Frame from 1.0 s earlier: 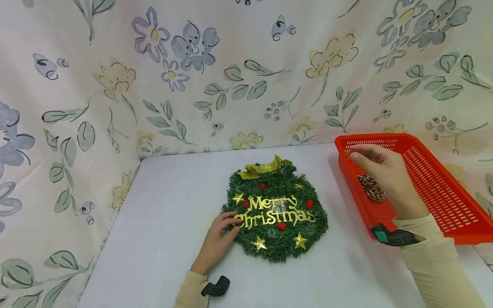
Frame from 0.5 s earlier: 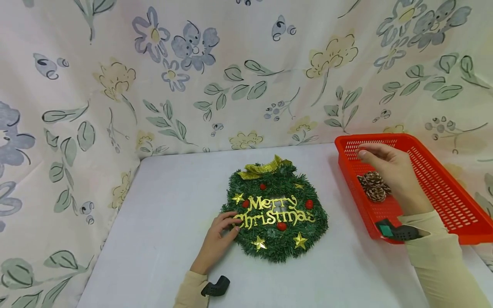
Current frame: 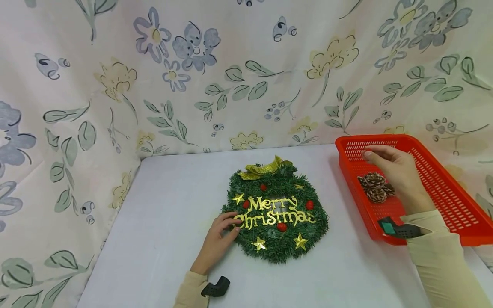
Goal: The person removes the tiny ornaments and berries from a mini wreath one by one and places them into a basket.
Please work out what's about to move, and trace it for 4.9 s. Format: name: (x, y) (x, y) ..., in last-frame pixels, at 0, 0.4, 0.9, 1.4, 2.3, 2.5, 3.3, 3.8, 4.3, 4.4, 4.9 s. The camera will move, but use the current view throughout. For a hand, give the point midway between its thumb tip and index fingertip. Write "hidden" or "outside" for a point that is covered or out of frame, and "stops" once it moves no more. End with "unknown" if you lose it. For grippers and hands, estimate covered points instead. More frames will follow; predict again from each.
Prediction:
right hand: (366, 150) (370, 151) (372, 155) (372, 156) (372, 153) (369, 150) (344, 153) (324, 165) (309, 175) (306, 178) (294, 187)

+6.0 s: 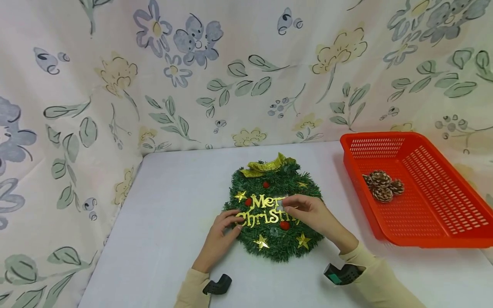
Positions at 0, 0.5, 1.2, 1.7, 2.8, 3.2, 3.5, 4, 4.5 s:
small red berry: (285, 225) (285, 225) (285, 225) (285, 225) (286, 226) (285, 224) (284, 222) (286, 220) (292, 213)
right hand: (284, 208) (283, 214) (281, 220) (280, 225) (283, 230) (283, 226) (282, 224) (284, 221) (289, 215)

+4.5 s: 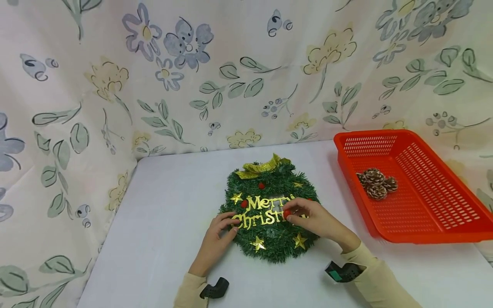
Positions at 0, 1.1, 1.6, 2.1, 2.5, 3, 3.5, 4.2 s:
small red berry: (287, 214) (306, 196) (320, 187) (327, 180) (336, 174) (345, 170) (356, 165) (369, 159)
right hand: (285, 216) (304, 198) (319, 188) (326, 181) (336, 174) (344, 170) (355, 165) (367, 160)

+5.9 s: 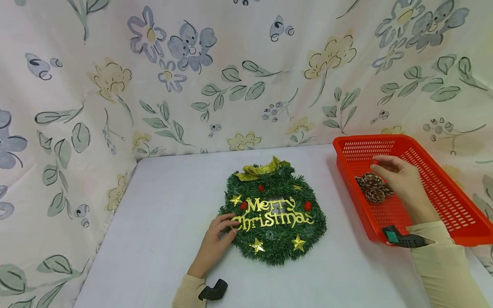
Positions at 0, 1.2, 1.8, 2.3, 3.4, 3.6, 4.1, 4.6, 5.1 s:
right hand: (372, 162) (373, 163) (362, 160) (346, 161) (313, 177) (309, 180) (305, 187) (303, 194) (303, 199)

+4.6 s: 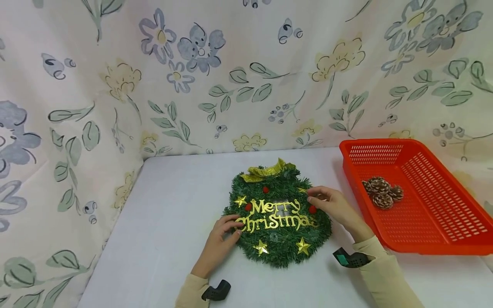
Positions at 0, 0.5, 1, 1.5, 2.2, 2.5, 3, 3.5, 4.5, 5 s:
small red berry: (313, 209) (313, 209) (313, 208) (313, 208) (311, 210) (310, 209) (309, 206) (310, 201) (318, 195) (322, 192)
right hand: (308, 197) (308, 202) (309, 207) (313, 208) (310, 210) (307, 211) (308, 210) (307, 203) (317, 196) (320, 193)

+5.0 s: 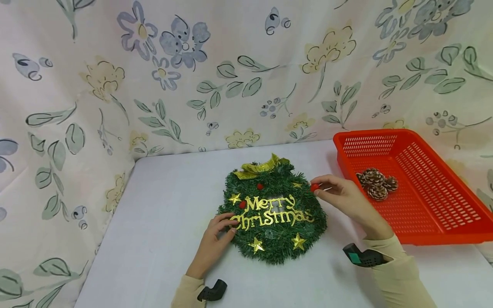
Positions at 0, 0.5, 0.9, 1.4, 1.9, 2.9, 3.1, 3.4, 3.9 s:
small red berry: (315, 187) (323, 182) (329, 179) (341, 175) (353, 171) (380, 168) (382, 168) (384, 170) (385, 173)
right hand: (313, 189) (322, 183) (328, 180) (339, 176) (353, 171) (379, 168) (380, 168) (382, 170) (381, 174)

